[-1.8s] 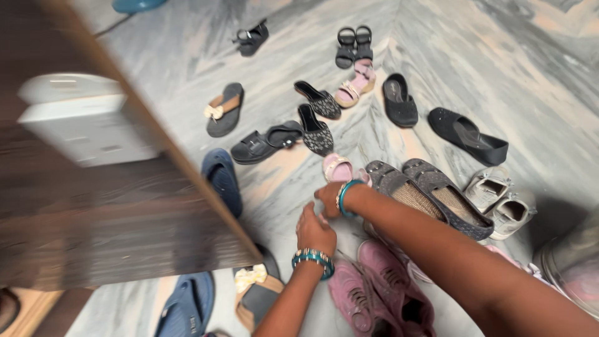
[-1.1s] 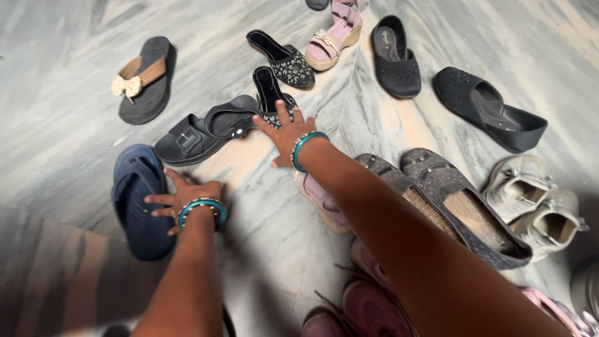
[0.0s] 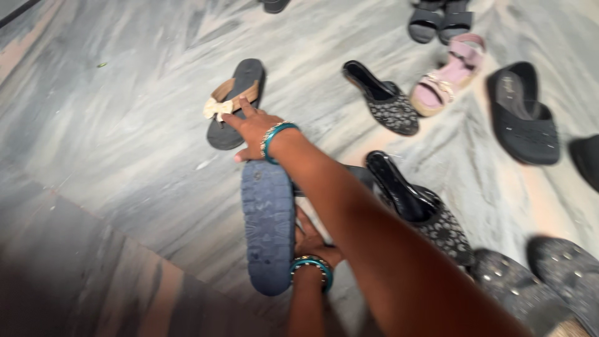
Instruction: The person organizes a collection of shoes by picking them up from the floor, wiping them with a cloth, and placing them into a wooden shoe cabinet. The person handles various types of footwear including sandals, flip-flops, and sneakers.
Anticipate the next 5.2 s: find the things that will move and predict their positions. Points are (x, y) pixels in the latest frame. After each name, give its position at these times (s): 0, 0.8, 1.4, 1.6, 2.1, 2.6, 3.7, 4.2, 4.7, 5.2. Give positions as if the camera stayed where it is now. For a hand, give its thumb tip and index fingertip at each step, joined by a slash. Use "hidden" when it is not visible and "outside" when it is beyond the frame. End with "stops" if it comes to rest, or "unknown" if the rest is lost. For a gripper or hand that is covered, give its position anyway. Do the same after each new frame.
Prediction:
blue flip-flop: (269, 227) (269, 227) (269, 227) (269, 227) (277, 211) (243, 276) outside outside outside hidden
grey flip-flop with cream bow: (235, 101) (248, 102) (411, 29) (416, 72) (385, 151) (378, 229) outside stops
black floral pointed mule: (381, 97) (381, 97) (381, 97) (388, 86) (350, 157) (341, 237) hidden hidden hidden hidden
left hand: (354, 248)/(285, 202) (350, 248)/(287, 205) (366, 240)/(302, 193) (369, 243)/(306, 191) (299, 233)/(273, 218) (288, 282)/(260, 291) outside outside outside outside
right hand: (240, 160)/(222, 114) (256, 149)/(247, 128) (438, 66)/(452, 50) (425, 120)/(421, 91) (416, 202)/(400, 178) (413, 268)/(404, 242) outside outside outside outside

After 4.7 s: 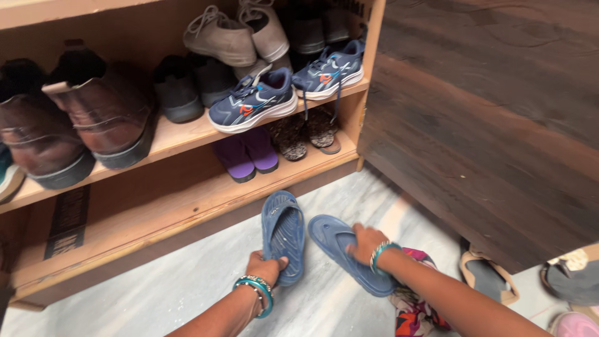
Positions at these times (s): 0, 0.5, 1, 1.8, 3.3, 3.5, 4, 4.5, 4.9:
blue flip-flop: (283, 236) (264, 214) (266, 152) (300, 145) (284, 130) stops
blue flip-flop: (350, 254) (334, 240) (313, 136) (326, 140) (322, 122) stops
grey flip-flop with cream bow: (573, 276) (573, 276) (573, 276) (573, 276) (573, 276) (573, 276) (573, 276) (573, 276) outside
grey flip-flop with cream bow: (488, 277) (488, 277) (488, 277) (488, 277) (488, 277) (488, 277) (488, 277) (488, 288) (494, 292)
left hand: (286, 258)/(269, 255) (269, 241)/(251, 238) (265, 153)/(259, 153) (308, 152)/(280, 136) (458, 240)/(468, 224) (458, 242)/(464, 222) (476, 251)/(475, 232) (475, 280)/(467, 254) (476, 289)/(465, 266)
right hand: (345, 248)/(354, 228) (341, 260)/(361, 223) (302, 154)/(322, 137) (311, 157)/(317, 129) (517, 229)/(486, 215) (521, 221)/(495, 206) (513, 218)/(501, 209) (541, 278)/(530, 267) (571, 281)/(569, 259)

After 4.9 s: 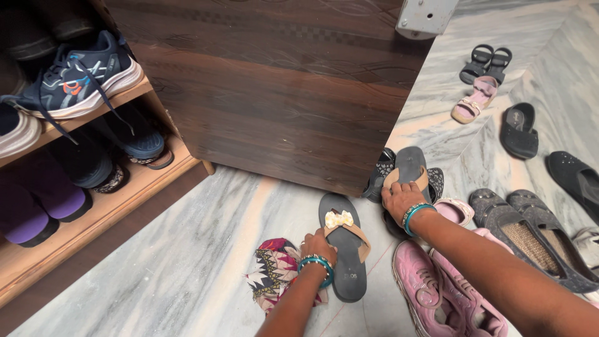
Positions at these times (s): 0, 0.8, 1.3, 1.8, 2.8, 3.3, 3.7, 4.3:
grey flip-flop with cream bow: (408, 183) outside outside outside outside outside outside outside
grey flip-flop with cream bow: (344, 246) (226, 279) (86, 327) outside outside outside outside outside
colourful patterned cloth: (279, 274) (279, 274) (279, 274) (279, 274) (181, 281) (213, 334) (230, 282) (204, 262)
left hand: (335, 249)/(322, 231) (245, 256)/(241, 256) (102, 317)/(136, 314) outside (171, 314)/(144, 306) (176, 314)/(155, 284) (181, 317)/(175, 290) (186, 315)/(185, 303)
right hand: (392, 206)/(387, 188) (323, 256)/(324, 240) (131, 299)/(140, 304) (192, 268)/(193, 260) (189, 317)/(166, 297) outside (247, 262)/(227, 251) (212, 259)/(193, 241)

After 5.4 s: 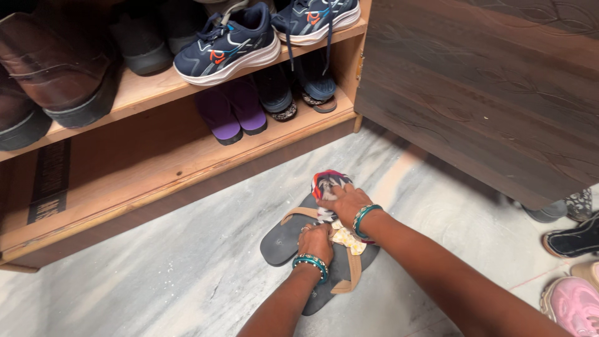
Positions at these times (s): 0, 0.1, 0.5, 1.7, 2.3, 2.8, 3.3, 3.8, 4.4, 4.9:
grey flip-flop with cream bow: (296, 228) (295, 228) (293, 213) (279, 199) (231, 130) (216, 127) (220, 124) stops
grey flip-flop with cream bow: (344, 265) (344, 265) (332, 238) (317, 184) (253, 113) (245, 112) stops
colourful patterned cloth: (333, 192) (334, 193) (388, 205) (384, 215) stops
black floral pointed mule: (572, 240) (572, 240) (572, 240) (572, 240) (572, 240) (572, 240) (572, 240) (572, 240) (572, 240) outside
left hand: (328, 242)/(331, 232) (327, 240)/(330, 231) (315, 214)/(309, 201) (297, 227)/(271, 226) (212, 115)/(216, 125) (208, 126)/(192, 133) (385, 166)/(386, 150) (523, 231)/(525, 222) (563, 270)/(562, 261) (557, 257)/(555, 247)
right hand: (344, 211)/(318, 201) (352, 215)/(331, 197) (389, 218)/(384, 187) (317, 233)/(337, 184) (238, 113)/(251, 93) (255, 119)/(247, 86) (450, 160)/(428, 150) (554, 225)/(545, 220) outside outside

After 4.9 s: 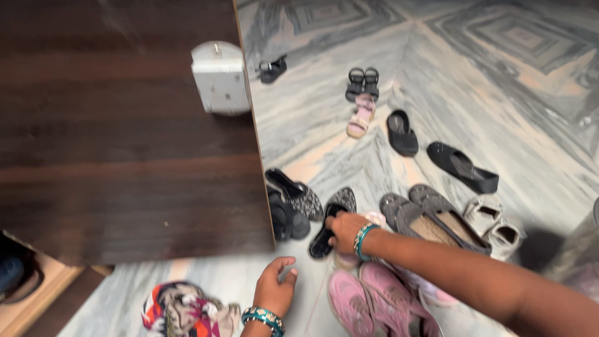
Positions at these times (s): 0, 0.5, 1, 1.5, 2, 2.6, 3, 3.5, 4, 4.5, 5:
black buckle sandal: (286, 220) (286, 220) (286, 220) (282, 213) (288, 262) (277, 262) stops
left hand: (294, 271)/(292, 260) (286, 262)/(285, 251) (299, 260)/(299, 251) (282, 271)/(283, 263) (288, 293)/(277, 269) (242, 281)/(236, 266) (171, 284)/(167, 273) (103, 299)/(87, 279) outside unknown
right hand: (331, 243)/(332, 226) (307, 251)/(307, 238) (309, 235)/(305, 217) (289, 243)/(284, 219) (292, 296)/(289, 276) (259, 283)/(254, 274) (172, 286)/(169, 279) (92, 304)/(88, 290) outside unknown

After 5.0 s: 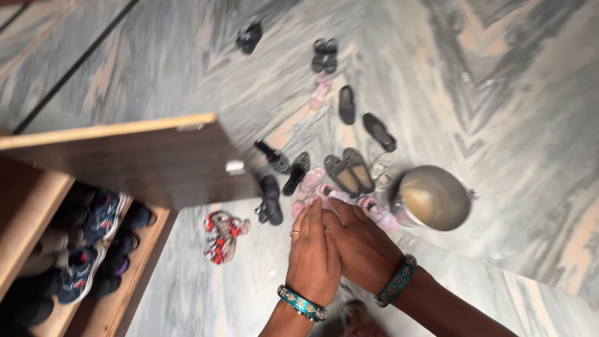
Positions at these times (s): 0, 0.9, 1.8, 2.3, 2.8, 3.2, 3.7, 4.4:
black buckle sandal: (249, 37) (249, 37) (249, 37) (249, 37) (249, 37) (249, 37) (249, 37) (254, 77)
pink wedge sandal: (320, 93) (320, 93) (320, 93) (320, 93) (320, 93) (320, 93) (320, 93) (290, 112)
left hand: (326, 234)/(316, 201) (559, 46)/(547, 20) outside outside (270, 3)/(261, 8) (255, 63)/(251, 69) (282, 95)/(280, 103) (294, 105)/(292, 113)
right hand: (328, 244)/(322, 209) (566, 48)/(561, 31) outside outside (273, 2)/(264, 7) (254, 55)/(250, 58) (255, 79)/(247, 84) (266, 98)/(264, 99)

